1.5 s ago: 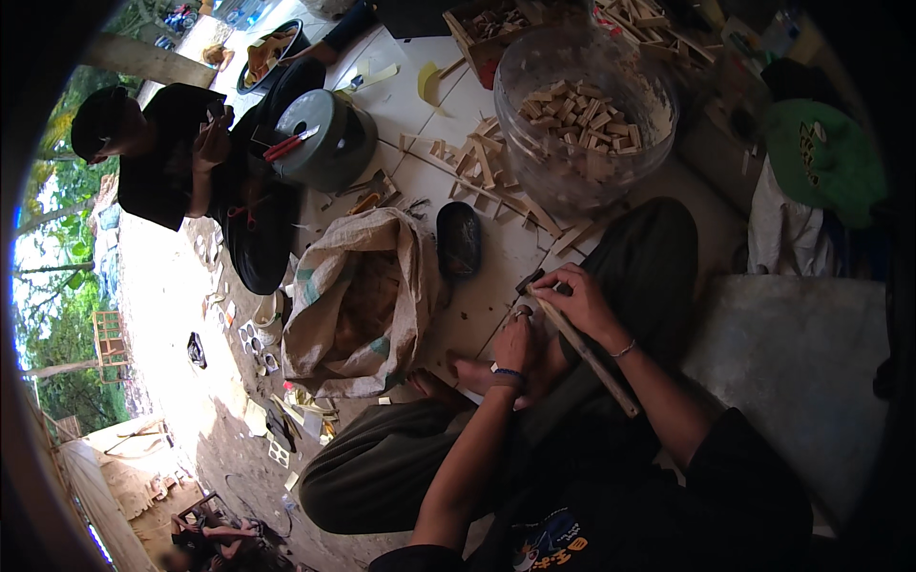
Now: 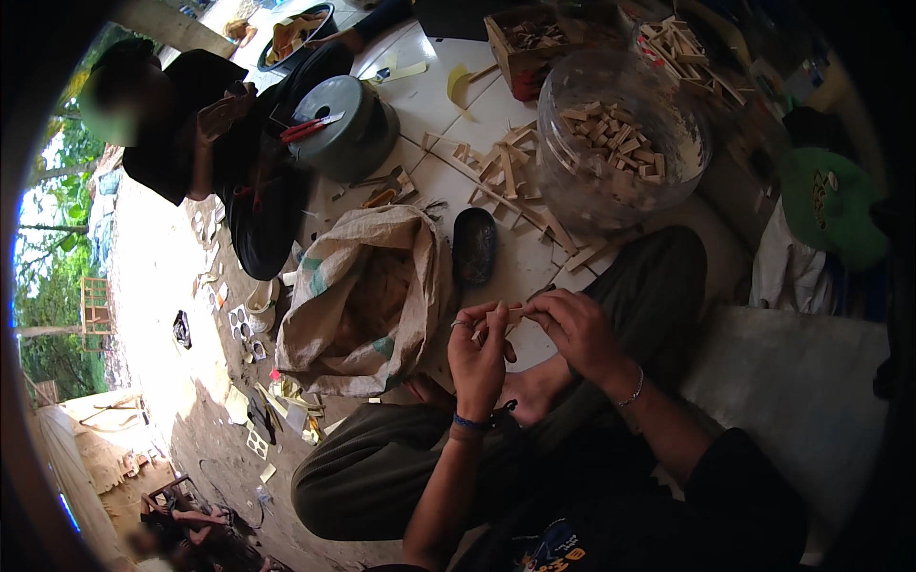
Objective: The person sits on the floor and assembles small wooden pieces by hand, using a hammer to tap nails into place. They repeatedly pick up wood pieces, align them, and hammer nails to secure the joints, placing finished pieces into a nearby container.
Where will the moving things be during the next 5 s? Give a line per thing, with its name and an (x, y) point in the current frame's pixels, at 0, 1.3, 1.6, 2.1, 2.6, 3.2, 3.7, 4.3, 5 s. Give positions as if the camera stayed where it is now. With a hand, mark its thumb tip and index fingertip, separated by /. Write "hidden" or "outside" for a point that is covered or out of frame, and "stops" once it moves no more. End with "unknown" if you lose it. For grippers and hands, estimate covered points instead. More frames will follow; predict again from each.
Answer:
small wooden slat assembly: (504, 320) (497, 322) (495, 322) (494, 360) (493, 362) (494, 320) (526, 305) (548, 307) (553, 309)
left hand: (501, 307)/(498, 307) (490, 306)/(487, 307) (486, 309)/(486, 310) (476, 305)/(482, 305) (459, 315)/(479, 313) (500, 317)/(492, 308) (530, 314)/(519, 293) (543, 312)/(540, 294) (545, 313)/(542, 296)
right hand: (535, 317)/(534, 308) (527, 323)/(522, 312) (524, 323)/(517, 311) (511, 325)/(516, 298) (537, 289)/(535, 281) (532, 315)/(525, 305) (540, 297)/(532, 291) (557, 295)/(550, 292) (559, 295)/(554, 293)

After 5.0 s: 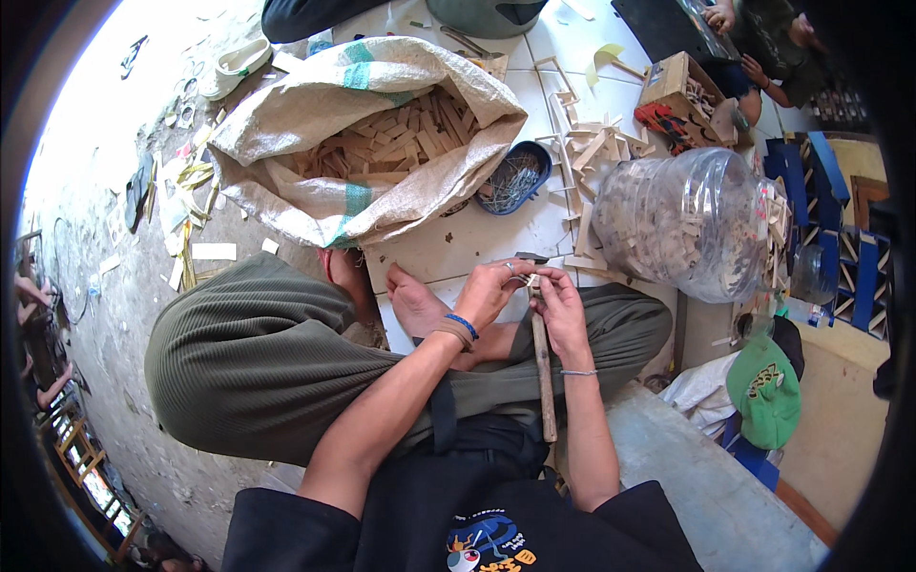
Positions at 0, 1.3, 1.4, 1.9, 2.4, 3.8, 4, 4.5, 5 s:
wooden-handled hammer: (541, 347) (541, 347) (541, 347) (541, 347) (541, 347) (544, 321) (540, 320) (539, 322) (550, 306)
small wooden slat assembly: (531, 283) (530, 282) (530, 281) (526, 276) (523, 271) (507, 271) (507, 271) (504, 271) (511, 266)
left hand: (524, 282)/(534, 266) (521, 280)/(528, 264) (524, 284)/(530, 262) (522, 281)/(522, 264) (514, 272)/(515, 264) stops
right hand: (545, 277)/(540, 271) (542, 274)/(536, 268) (540, 273)/(534, 266) (533, 267)/(530, 261) (529, 264)/(529, 259) (536, 327)/(556, 290) (533, 326)/(552, 289) (535, 323)/(553, 287) (528, 264)/(534, 278)

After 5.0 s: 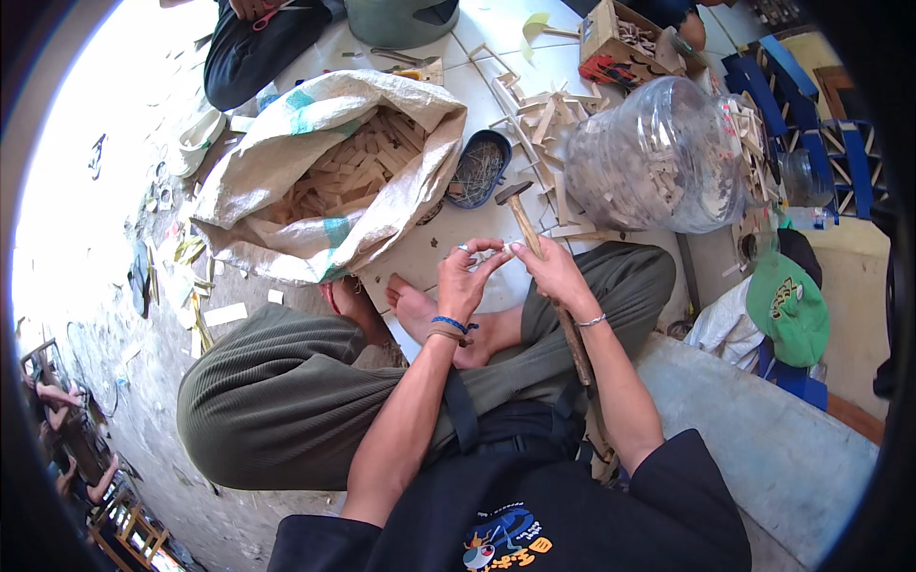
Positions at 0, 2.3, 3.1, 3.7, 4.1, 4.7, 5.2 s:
right hand: (515, 247)/(526, 259) (546, 306)/(547, 268) (544, 300)/(544, 262) (546, 301)/(543, 262) (550, 299)/(555, 261) (546, 303)/(546, 264) (553, 288)/(564, 251)

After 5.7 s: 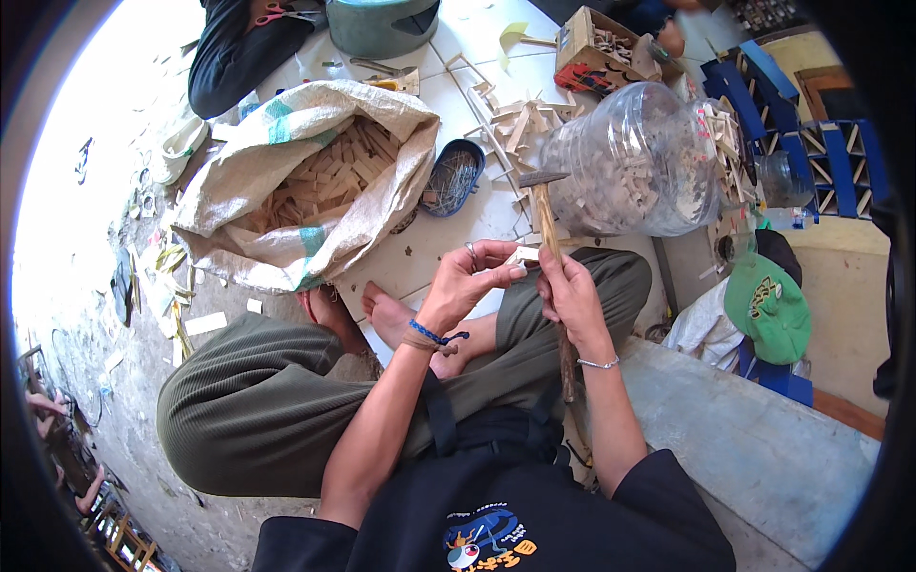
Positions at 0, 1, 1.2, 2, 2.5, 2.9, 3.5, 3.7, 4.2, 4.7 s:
wooden-handled hammer: (554, 272) (600, 272) (600, 270) (590, 275) (581, 285) (581, 282) (583, 280) (585, 280) (602, 269) (614, 273)
small wooden slat assembly: (520, 259) (548, 288) (548, 289) (545, 290) (546, 289) (548, 290) (550, 290) (550, 291) (547, 304) (560, 334)
left hand: (515, 269)/(517, 248) (553, 306)/(560, 267) (555, 308)/(561, 267) (554, 309)/(565, 269) (540, 306)/(566, 271) (542, 306)/(570, 268) (542, 307)/(569, 269) (544, 306)/(570, 267) (554, 332)/(549, 296) (556, 364)/(564, 336)
right hand: (545, 250)/(534, 269) (594, 261)/(569, 272) (595, 261)/(571, 272) (585, 264)/(563, 276) (576, 268)/(558, 287) (579, 266)/(553, 280) (582, 266)/(555, 278) (583, 265)/(556, 278) (586, 283)/(564, 286) (591, 310)/(569, 305)

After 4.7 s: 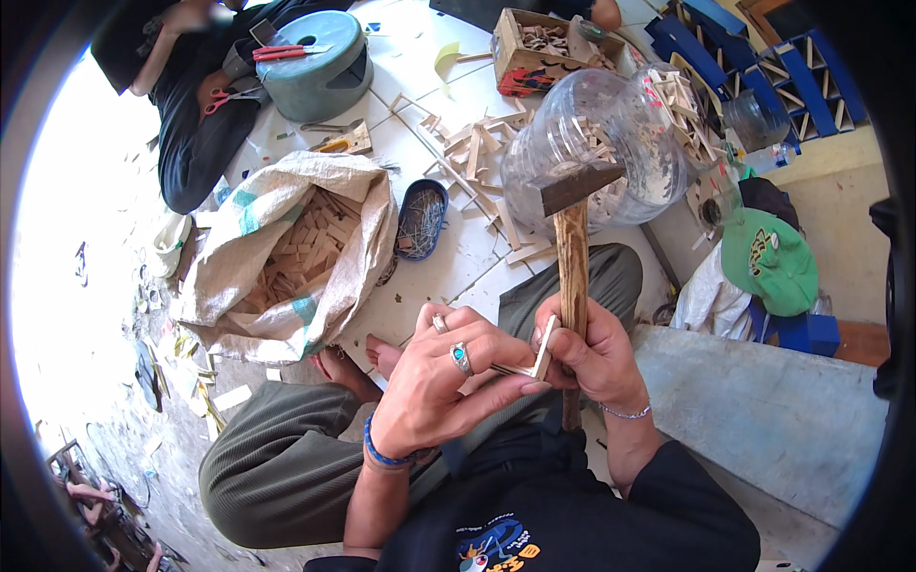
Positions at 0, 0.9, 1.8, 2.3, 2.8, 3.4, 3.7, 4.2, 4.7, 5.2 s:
wooden-handled hammer: (574, 289) (575, 276) (591, 315) (586, 341) (574, 386) stops
small wooden slat assembly: (528, 363) (518, 347) (456, 286) (434, 271) (446, 284) (444, 297) (431, 296) (428, 297) (431, 291) hidden
left hand: (530, 392)/(530, 365) (534, 380)/(523, 342) (467, 307)/(453, 272) (445, 283)/(433, 253) (446, 282)/(450, 271) (450, 323)/(453, 296) (441, 317)/(443, 295) (440, 319)/(434, 293) (452, 335)/(443, 293) (436, 346)/(423, 308)
right hand: (553, 335)/(536, 331) (553, 306)/(536, 310) (570, 338)/(559, 298) (583, 347)/(588, 321) (571, 398)/(583, 379) (742, 100)/(736, 91) (725, 105)/(720, 104) (715, 117)/(708, 101) (705, 111)/(702, 103) (703, 105)/(701, 112)

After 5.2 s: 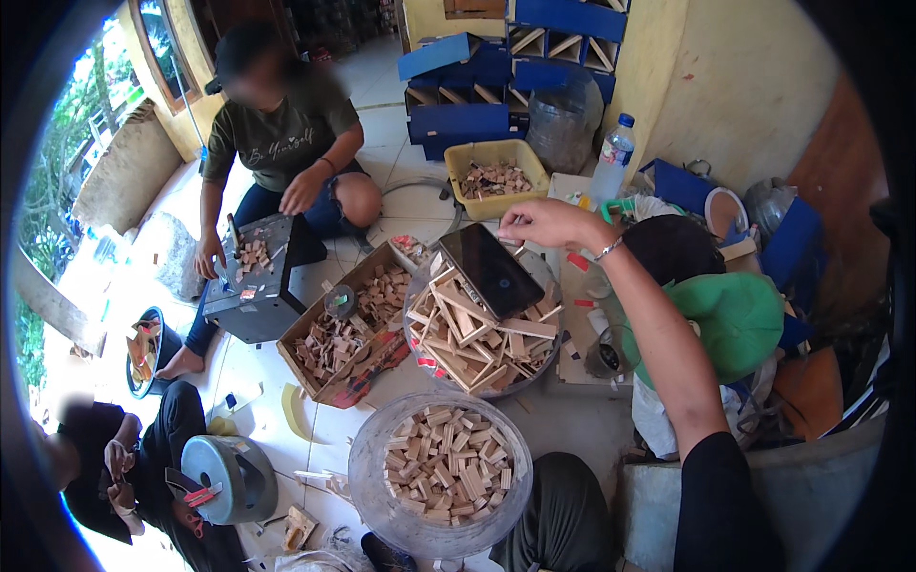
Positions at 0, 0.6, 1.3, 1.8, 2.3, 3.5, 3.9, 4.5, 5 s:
small wooden slat assembly: hidden hidden (444, 564) outside outside outside outside (433, 567) (432, 562)
left hand: outside/(455, 566) outside/(457, 570) outside/(458, 564) outside/(431, 570) (442, 571)/(432, 565) outside (450, 570)/(440, 565) (442, 568)/(426, 560) (447, 565)/(433, 557)
right hand: (499, 237)/(506, 233) (484, 241)/(506, 238) (499, 216)/(503, 219) (481, 503)/(467, 503) (521, 505)/(532, 470) (404, 529)/(393, 529) (405, 525)/(396, 523) outside (349, 565)/(343, 554)

